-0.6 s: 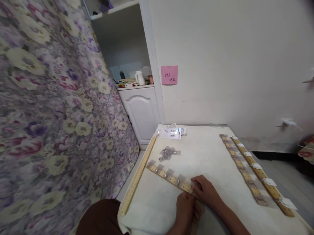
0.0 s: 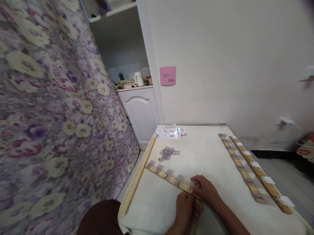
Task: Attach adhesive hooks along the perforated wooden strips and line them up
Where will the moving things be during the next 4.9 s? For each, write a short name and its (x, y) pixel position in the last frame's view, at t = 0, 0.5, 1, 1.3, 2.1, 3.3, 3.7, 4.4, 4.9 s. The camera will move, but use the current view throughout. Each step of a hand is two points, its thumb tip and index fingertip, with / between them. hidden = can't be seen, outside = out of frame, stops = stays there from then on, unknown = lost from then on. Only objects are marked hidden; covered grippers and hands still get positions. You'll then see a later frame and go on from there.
clear adhesive hook: hidden hidden hidden hidden (162, 156) (199, 179) (209, 189) (209, 194) (210, 194)
left hand: (194, 192)/(197, 204) (194, 193)/(196, 201) (186, 191)/(187, 195) (160, 160)/(162, 159) (161, 155)/(160, 157) (193, 184)/(193, 178) (208, 201)/(207, 206) (212, 205)/(212, 208) (212, 204)/(214, 209)
right hand: (194, 189)/(192, 181) (194, 188)/(191, 180) (200, 182)/(198, 181) (200, 183)/(198, 181) (200, 183)/(197, 180) (202, 175)/(199, 175) (208, 182)/(206, 183) (212, 193)/(205, 189) (212, 192)/(205, 189)

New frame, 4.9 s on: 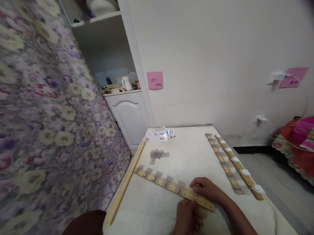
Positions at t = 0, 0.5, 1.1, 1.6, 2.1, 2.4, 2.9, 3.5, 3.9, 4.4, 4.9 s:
clear adhesive hook: hidden hidden hidden hidden hidden hidden hidden hidden hidden (152, 157) (167, 162)
left hand: (197, 202)/(199, 207) (197, 201)/(199, 206) (197, 202)/(199, 207) (197, 202)/(199, 208) (198, 202)/(200, 208) (198, 201)/(200, 207) (197, 204)/(199, 208) (201, 218)/(200, 218) (149, 162)/(150, 162) (149, 163)/(149, 157) (165, 162)/(165, 156)
right hand: (197, 191)/(192, 189) (197, 191)/(191, 189) (197, 191)/(192, 189) (197, 196)/(192, 189) (196, 196)/(191, 188) (196, 197)/(192, 189) (197, 194)/(193, 186) (206, 193)/(204, 193) (203, 193)/(203, 194) (202, 189)/(203, 192) (202, 186)/(202, 187)

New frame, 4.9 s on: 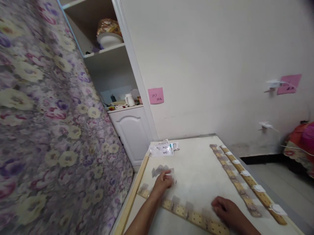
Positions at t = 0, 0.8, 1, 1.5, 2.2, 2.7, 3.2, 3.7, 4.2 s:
clear adhesive hook: (173, 180) (211, 210) (217, 213) (226, 217) (225, 226) stops
left hand: (171, 180)/(171, 173) (210, 210)/(213, 198) (209, 209)/(216, 211) outside (224, 232)/outside (223, 228)/outside (224, 234)/outside outside (222, 234)/outside
right hand: (214, 208)/(214, 210) (213, 203)/(213, 207) (217, 203)/(222, 209) (223, 210)/(231, 217) (222, 218)/(230, 221) (224, 219)/(230, 222) (225, 221)/(230, 223) (226, 222)/(224, 217) (227, 226)/(223, 218)

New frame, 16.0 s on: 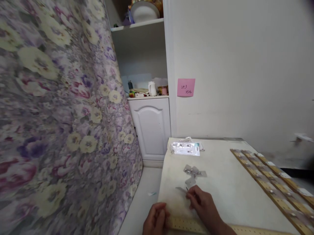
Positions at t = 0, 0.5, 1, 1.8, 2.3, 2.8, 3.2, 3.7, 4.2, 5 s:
clear adhesive hook: (182, 190) (180, 215) (186, 218) (190, 227) (185, 227) (176, 223) (169, 222) (168, 222) (168, 219) (167, 219)
left hand: (165, 207)/(166, 206) (174, 212)/(176, 222) (176, 215)/(174, 224) (183, 218)/(179, 228) (175, 214)/(179, 224) (176, 227)/outside (169, 225)/outside (169, 226)/outside (166, 226)/outside (164, 225)/outside
right hand: (189, 194)/(189, 198) (188, 221)/(186, 228) (196, 214)/(195, 218) (188, 219)/(192, 226) (185, 214)/(189, 219) (180, 214)/(183, 216) (173, 212)/(175, 216) (172, 210)/(174, 215) stops

